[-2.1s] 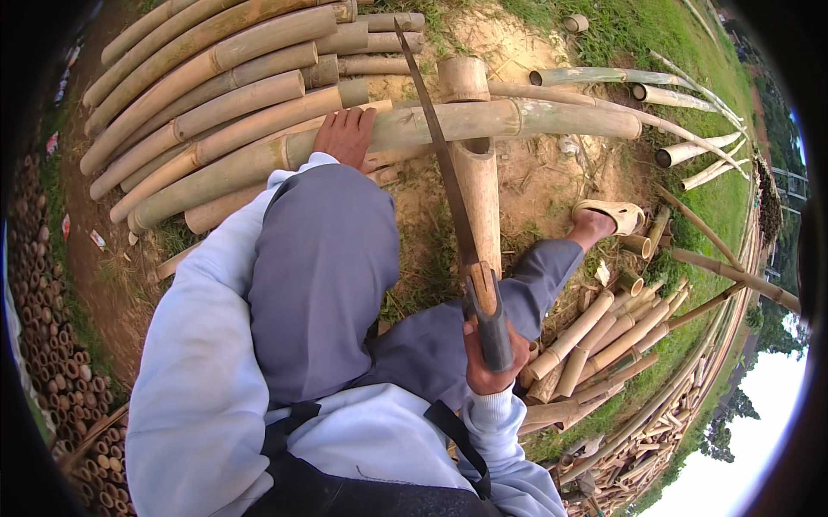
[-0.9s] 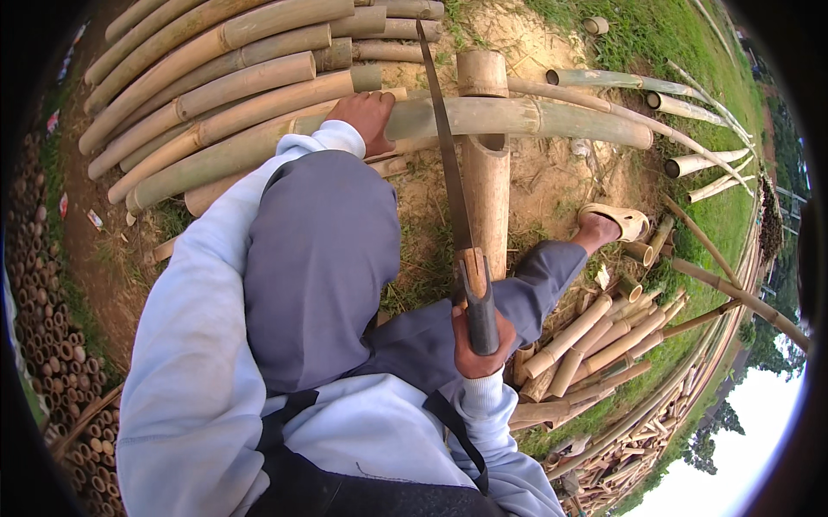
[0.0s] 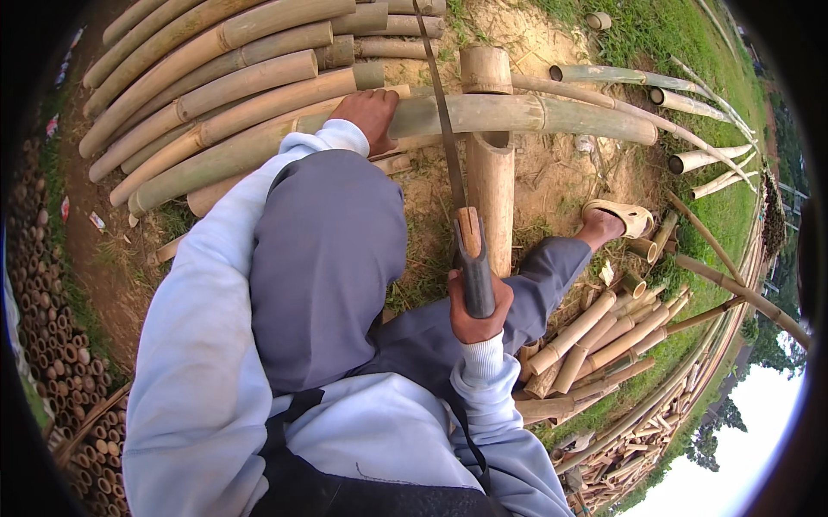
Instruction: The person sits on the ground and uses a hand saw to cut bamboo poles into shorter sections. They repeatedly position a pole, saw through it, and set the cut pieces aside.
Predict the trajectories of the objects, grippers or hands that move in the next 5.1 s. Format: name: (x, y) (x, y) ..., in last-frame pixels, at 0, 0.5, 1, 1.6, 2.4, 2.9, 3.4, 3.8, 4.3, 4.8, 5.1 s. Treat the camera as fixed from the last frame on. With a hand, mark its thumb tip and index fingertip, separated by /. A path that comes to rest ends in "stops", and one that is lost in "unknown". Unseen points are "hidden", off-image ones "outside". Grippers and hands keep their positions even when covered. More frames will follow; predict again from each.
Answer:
hand saw: (455, 174) (452, 151) (453, 211) (462, 230) (462, 218) (461, 237) (456, 258) (454, 212) (446, 133) (451, 129) (462, 281)
right hand: (454, 284)/(458, 277) (455, 265)/(460, 262) (453, 314)/(458, 307) (459, 333)/(466, 325) (459, 312)/(464, 309) (459, 328)/(463, 320) (456, 350)/(460, 340) (454, 315)/(459, 305) (444, 240)/(450, 239) (447, 231)/(452, 232) (460, 373)/(464, 359)

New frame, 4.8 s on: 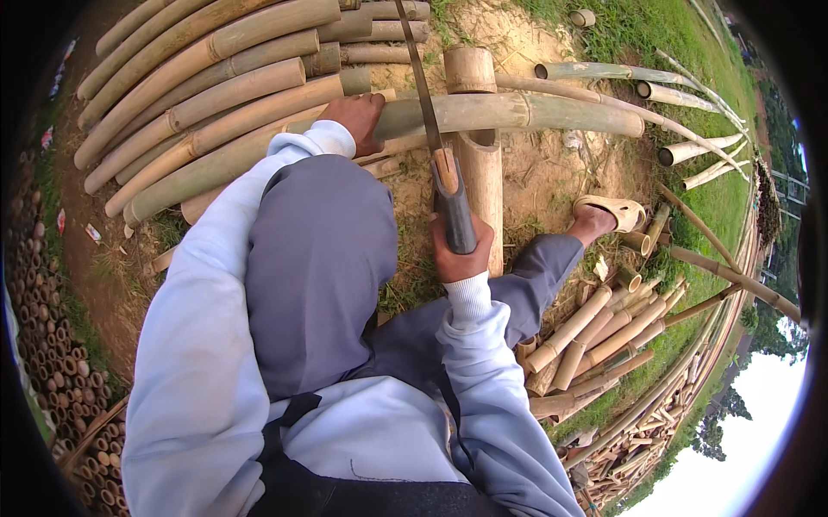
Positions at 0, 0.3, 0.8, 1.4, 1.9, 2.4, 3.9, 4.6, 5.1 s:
hand saw: (432, 129) (452, 279) (447, 233) (448, 239) (422, 140) (449, 247) (442, 226) (413, 141) (428, 138)
thick greenish bamboo pole: (274, 134) (270, 140) (268, 136) (269, 134) (267, 140) (265, 137) (262, 145) (267, 139) (261, 146)
right hand: (433, 230)/(438, 231) (454, 371)/(458, 357) (451, 334)/(455, 325) (449, 337)/(453, 326) (419, 229)/(427, 222) (450, 346)/(456, 340) (449, 310)/(453, 313) (416, 201)/(425, 196) (427, 216)/(436, 218)

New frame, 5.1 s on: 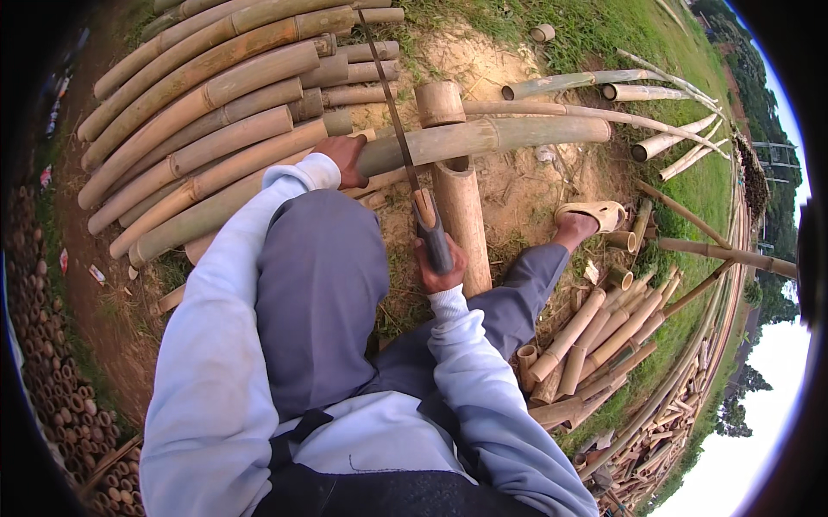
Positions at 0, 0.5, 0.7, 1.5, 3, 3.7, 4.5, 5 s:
hand saw: (410, 168) (467, 177) (471, 190) (431, 208) (428, 250) (412, 171) (428, 277) (427, 270)
right hand: (415, 240)/(424, 241) (461, 275)/(470, 265) (472, 292)/(479, 280) (442, 293)/(449, 289) (433, 332)/(436, 321) (421, 265)/(427, 264) (433, 359)/(436, 346) (429, 354)/(433, 343)

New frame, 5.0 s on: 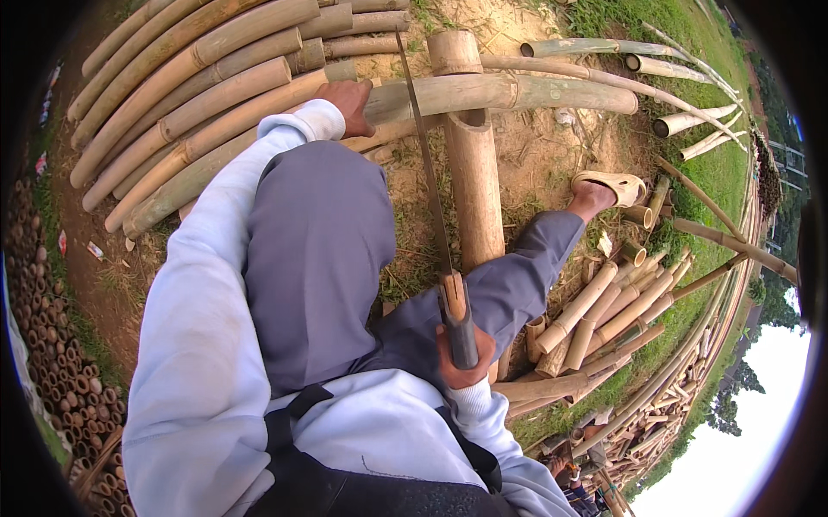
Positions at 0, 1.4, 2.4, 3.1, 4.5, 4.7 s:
hand saw: (440, 235) (435, 150) (431, 140) (455, 231) (457, 220) (424, 119)
thick greenish bamboo pole: (248, 145) (252, 143) (253, 144) (254, 145) (257, 149) (267, 138)
right hand: (438, 326)/(442, 315) (440, 249)/(446, 244) (434, 245)/(436, 234) (460, 343)/(468, 332) (465, 309)/(471, 292) (430, 209)/(436, 205)

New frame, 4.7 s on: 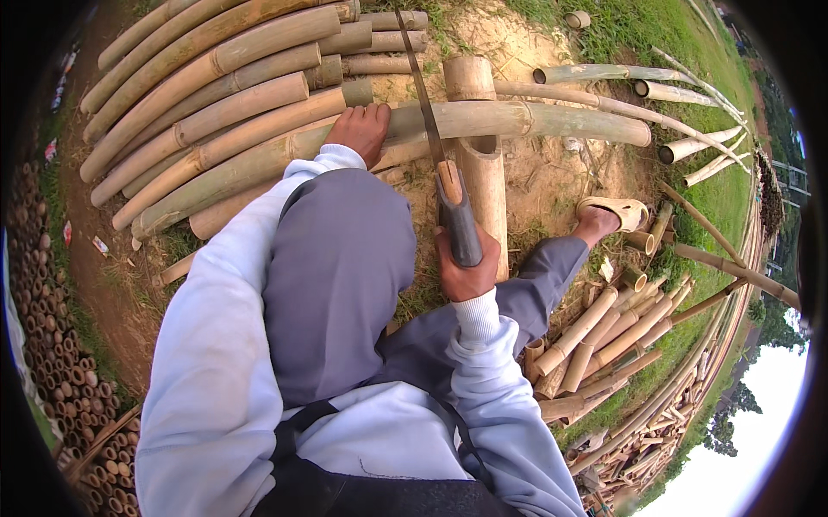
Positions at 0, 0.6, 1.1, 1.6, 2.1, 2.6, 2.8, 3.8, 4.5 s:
hand saw: (435, 142) (568, 363) (548, 326) hidden hidden hidden hidden (544, 347) (544, 347)
thick greenish bamboo pole: (278, 153) (320, 136) (312, 130) (274, 150) (260, 157) (243, 167) (246, 167) (369, 157) (369, 157)
short greenish bamboo section: hidden (531, 120) (531, 120) (531, 120) (512, 123) (591, 115) (622, 132) (590, 480) (586, 455)
left hand: (375, 148)/(378, 115) (367, 140)/(370, 104) (350, 144)/(354, 107) (340, 168)/(342, 126) (349, 167)/(359, 112) (349, 155)/(358, 94) (358, 155)/(367, 96) (388, 182)/(398, 132) (477, 281)/(508, 245)
right hand: (438, 231)/(443, 226) (534, 378)/(539, 383) (521, 343)/(528, 348) (614, 139)/(587, 143) (621, 118)/(608, 116) (674, 116)/(665, 109) (697, 150)/(692, 140) (611, 442)/(614, 446) (536, 424)/(523, 417)

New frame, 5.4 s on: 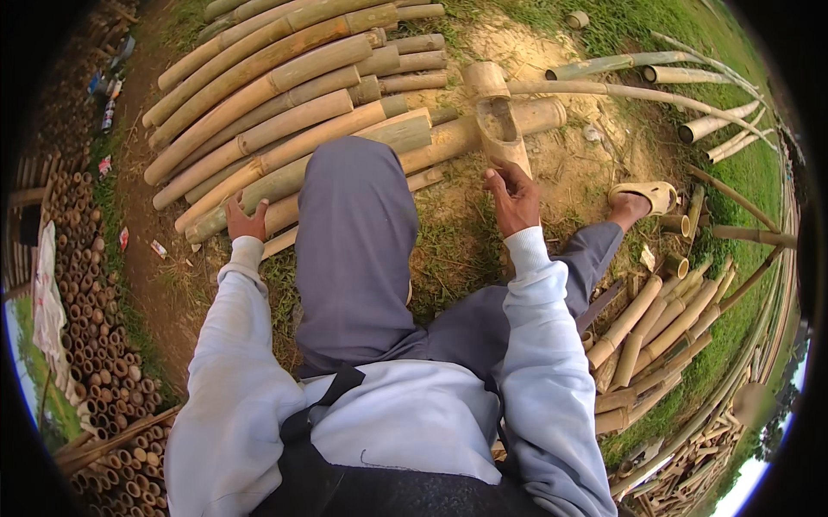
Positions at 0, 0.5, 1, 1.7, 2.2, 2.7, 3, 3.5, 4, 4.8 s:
thick greenish bamboo pole: (295, 174) (310, 183) (308, 176) outside stops
long thin pale bamboo pole: (615, 89) (615, 89) (615, 89) (615, 89) (615, 89) (615, 89) (615, 89) (615, 89) (584, 61) (582, 39)
left hand: (264, 201)/(240, 192) (274, 210)/(289, 218) (275, 176)/(287, 174) (338, 114)/(340, 102) (383, 189)/(372, 135) (394, 149)/(393, 144) (351, 146)/(354, 147) (348, 179)/(352, 142) (361, 169)/(358, 145) (347, 159)/(355, 127)
right hand: (489, 172)/(491, 160) (429, 132)/(437, 140) (461, 153)/(460, 152) (495, 29)/(507, 14) (507, 274)/(510, 250) (497, 246)/(499, 242) (493, 247)/(493, 244) (548, 110)/(547, 114) (528, 70)/(540, 85) (505, 44)/(504, 57)

